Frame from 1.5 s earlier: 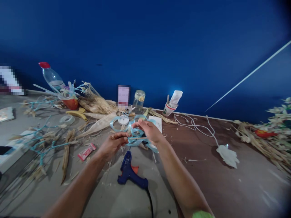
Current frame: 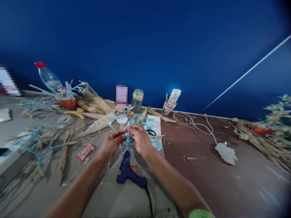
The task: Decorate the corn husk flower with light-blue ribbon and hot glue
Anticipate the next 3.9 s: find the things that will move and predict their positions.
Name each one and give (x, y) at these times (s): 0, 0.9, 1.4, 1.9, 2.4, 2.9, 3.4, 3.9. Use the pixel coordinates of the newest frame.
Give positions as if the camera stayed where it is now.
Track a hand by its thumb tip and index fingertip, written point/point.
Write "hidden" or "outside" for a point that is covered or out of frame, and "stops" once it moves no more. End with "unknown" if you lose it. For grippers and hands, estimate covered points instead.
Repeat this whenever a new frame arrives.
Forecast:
light-blue ribbon: (129, 138) (129, 135) (127, 129) (125, 130) (117, 122) (117, 122) (117, 122) (124, 130)
small corn husk flower piece: (126, 130) (126, 132) (118, 129) (113, 128) (114, 127) (115, 127) (113, 127) (112, 127)
left hand: (126, 136)/(127, 132) (127, 134)/(125, 135) (120, 130)/(119, 131) (115, 128)/(114, 129) stops
right hand: (128, 127)/(128, 128) (132, 123)/(133, 123) (128, 133)/(126, 132) (134, 114)/(132, 114) (136, 107)/(141, 109) (137, 98)/(133, 98) (129, 124)/(125, 128) (134, 134)/(130, 132)

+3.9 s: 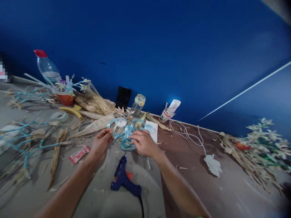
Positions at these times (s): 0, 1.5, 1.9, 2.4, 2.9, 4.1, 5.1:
right hand: (133, 140)/(130, 137) (133, 143)/(131, 142) (133, 143)/(130, 143) (133, 141)/(130, 142) (132, 144)/(128, 146) (127, 128)/(125, 130) (125, 114)/(123, 112)

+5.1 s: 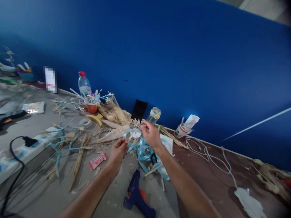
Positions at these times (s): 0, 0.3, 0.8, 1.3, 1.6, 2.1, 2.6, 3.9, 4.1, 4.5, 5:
light-blue ribbon: (143, 150) (144, 156) (144, 159) (144, 159) (144, 159) (144, 151) (141, 154) (147, 151) (145, 152) (144, 156) (146, 156)
left hand: (129, 141)/(128, 142) (131, 142)/(129, 142) (134, 143)/(133, 143) (134, 143)/(133, 144) (134, 143)/(133, 145) (129, 140)/(128, 140) stops
right hand: (142, 126)/(140, 123) (135, 136)/(133, 136) (134, 139)/(135, 143) (134, 139)/(137, 144) (134, 138)/(136, 144) (143, 136)/(141, 137) (139, 143)/(135, 141) (148, 138)/(146, 135) (143, 139)/(140, 137) (139, 145)/(136, 142) (142, 140)/(138, 139)

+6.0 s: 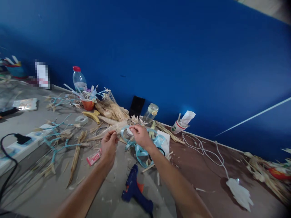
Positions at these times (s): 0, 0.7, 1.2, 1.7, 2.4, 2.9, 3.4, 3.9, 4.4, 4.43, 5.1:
dark blue hot glue gun: (133, 190) (133, 188) (140, 180) (140, 153) (142, 155) (142, 154) (141, 154) (141, 154) (143, 154) (144, 154) (137, 190)
small corn husk flower piece: (116, 131) (120, 133) (123, 133) (124, 134) (127, 134) (129, 136) (128, 136) (128, 137) (126, 134) (126, 134) (121, 132)
left hand: (118, 132)/(117, 132) (121, 134)/(120, 134) (124, 135)/(123, 135) (125, 136)/(125, 136) (127, 137)/(127, 136) (130, 139)/(129, 139) (129, 139)/(129, 138) (129, 138)/(128, 138) (127, 137)/(126, 136) (126, 137)/(126, 136) (122, 133)/(121, 132)
right hand: (132, 129)/(128, 130) (135, 210)/(138, 177) (145, 197)/(140, 182) (135, 161)/(136, 155) (135, 162)/(139, 158) (138, 158)/(141, 159) (138, 157)/(141, 160) (138, 157)/(140, 160) (138, 162)/(141, 156) (139, 163)/(141, 155) (144, 199)/(142, 183)

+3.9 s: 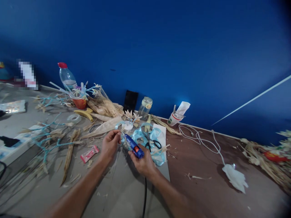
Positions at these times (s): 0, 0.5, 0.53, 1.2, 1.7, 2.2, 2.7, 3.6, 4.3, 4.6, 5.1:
dark blue hot glue gun: (135, 148) (136, 148) (137, 148) (132, 183) stops
light-blue ribbon: (140, 136) (140, 136) (140, 136) (140, 136) (140, 136) (140, 136) (140, 136) (140, 136) (140, 136) (134, 147) (134, 147)
small corn husk flower piece: (121, 132) (119, 129) (119, 129) (114, 127) (125, 132) (128, 133) (129, 134) (129, 133) (132, 137) stops
left hand: (122, 133)/(122, 133) (119, 132)/(119, 132) (119, 132)/(119, 132) (114, 129)/(114, 128) (124, 134)/(124, 134) (128, 136)/(128, 136) (127, 138)/(129, 137) (129, 136)/(127, 139) (131, 141)/(131, 142) stops
right hand: (131, 151)/(135, 154) (132, 156)/(134, 150) (132, 157)/(134, 149) (139, 190)/(137, 176) (131, 134)/(128, 134) (130, 135)/(128, 136) (130, 135)/(129, 135) (133, 134)/(132, 133) (134, 135)/(134, 138) (133, 137)/(135, 138) (134, 132)/(136, 139)

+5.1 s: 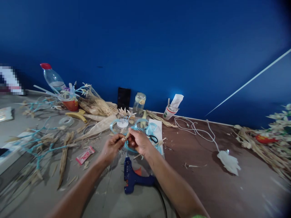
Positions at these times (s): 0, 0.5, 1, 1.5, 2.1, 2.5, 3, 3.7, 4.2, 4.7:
small corn husk flower piece: (126, 137) (126, 138) (124, 137) (125, 135) (126, 133) (112, 126) (113, 128) (120, 132) stops
left hand: (127, 138)/(127, 141) (127, 139)/(126, 142) (125, 137)/(124, 141) (124, 137)/(124, 140) (124, 136)/(124, 137) (111, 129)/(111, 128) (113, 130)/(112, 129) (118, 132)/(117, 132) (122, 135)/(121, 134) (121, 134)/(119, 134)
right hand: (127, 129)/(131, 136) (126, 136)/(129, 138) (125, 133)/(128, 136) (125, 136)/(127, 138) (127, 133)/(130, 135) (129, 139)/(125, 138) (121, 163)/(123, 162) (127, 132)/(129, 135) (126, 132)/(126, 136) (126, 132)/(129, 139)

